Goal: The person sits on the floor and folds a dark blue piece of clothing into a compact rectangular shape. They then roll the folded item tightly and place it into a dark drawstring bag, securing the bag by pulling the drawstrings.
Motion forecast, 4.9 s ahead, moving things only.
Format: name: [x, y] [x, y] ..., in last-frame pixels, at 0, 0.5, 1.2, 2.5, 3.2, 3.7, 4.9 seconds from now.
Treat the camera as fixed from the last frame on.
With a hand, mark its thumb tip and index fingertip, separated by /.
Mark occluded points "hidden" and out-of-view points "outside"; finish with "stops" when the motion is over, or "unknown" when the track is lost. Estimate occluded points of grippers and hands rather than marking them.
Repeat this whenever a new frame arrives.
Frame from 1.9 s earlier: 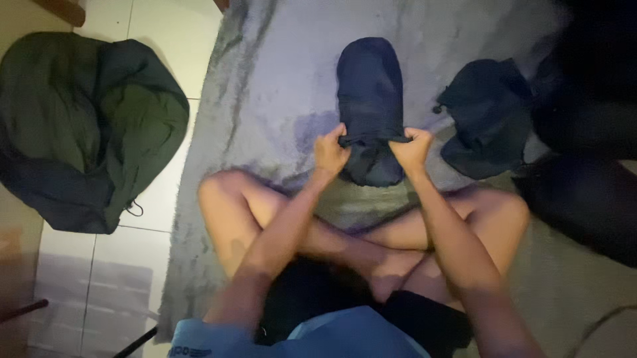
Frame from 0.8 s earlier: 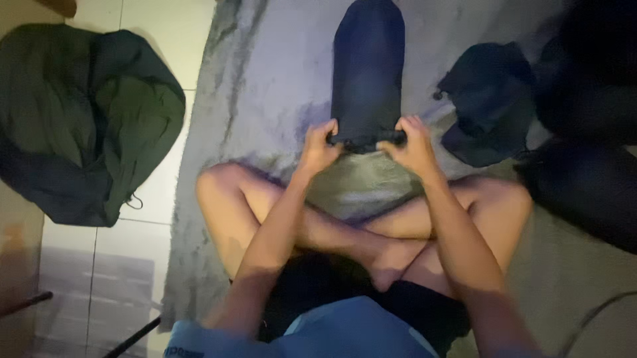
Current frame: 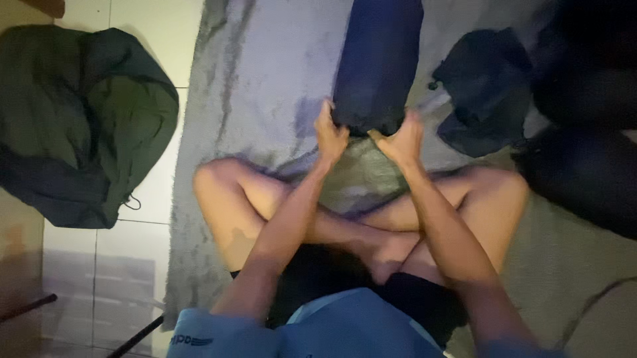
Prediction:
dark blue drawstring bag: [376, 64] [371, 64] [363, 65] [376, 64] [372, 65] [375, 67] [370, 59]
left hand: [341, 122]/[336, 108] [355, 135]/[337, 119] [346, 128]/[328, 117] [351, 115]/[343, 110] [342, 126]/[325, 109] [345, 124]/[332, 119] [361, 109]/[364, 113]
right hand: [369, 128]/[399, 109] [376, 133]/[401, 96] [369, 125]/[405, 79] [387, 117]/[389, 97] [364, 110]/[411, 93] [367, 127]/[371, 123] [356, 172]/[361, 177]

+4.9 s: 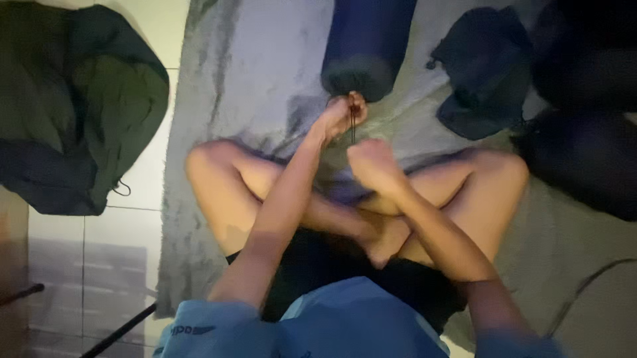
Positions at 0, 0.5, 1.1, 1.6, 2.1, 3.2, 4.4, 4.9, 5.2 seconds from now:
dark blue drawstring bag: [367, 40] [369, 37] [390, 42] [389, 40] [376, 39] [355, 31] stops
left hand: [357, 93]/[360, 98] [357, 99]/[364, 100] [368, 97]/[367, 107] [380, 93]/[387, 110] [361, 78]/[368, 85] [363, 126]/[359, 120] [361, 122]/[360, 125] [343, 110]/[341, 112] [361, 120]/[356, 117]
right hand: [352, 156]/[358, 161] [360, 100]/[375, 95] [385, 97]/[377, 108] [381, 90]/[367, 100] [365, 113]/[363, 129] [371, 100]/[365, 97] [361, 125]/[361, 123] [369, 170]/[363, 165] [356, 130]/[358, 120]

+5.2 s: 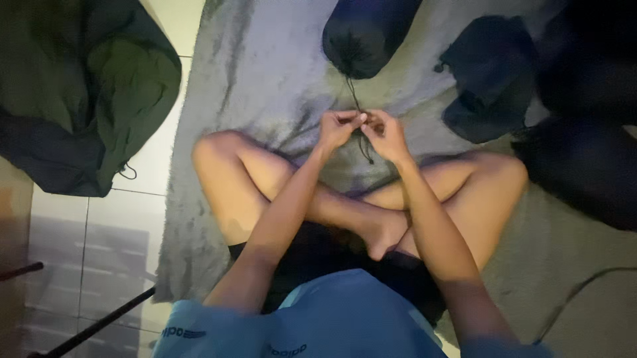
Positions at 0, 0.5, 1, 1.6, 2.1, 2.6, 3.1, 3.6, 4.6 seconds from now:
left hand: [367, 116]/[363, 113] [358, 95]/[353, 100] [367, 89]/[360, 89] [356, 89]/[358, 95] [362, 82]/[366, 93] [366, 81]/[371, 88] [364, 82]/[368, 92] [364, 91]/[365, 100] [371, 85]/[374, 93]
right hand: [362, 124]/[365, 115] [368, 121]/[365, 133] [362, 122]/[379, 111] [359, 97]/[356, 108] [367, 105]/[363, 117] [369, 95]/[375, 94] [363, 95]/[364, 93] [367, 95]/[364, 102] [370, 106]/[371, 114]

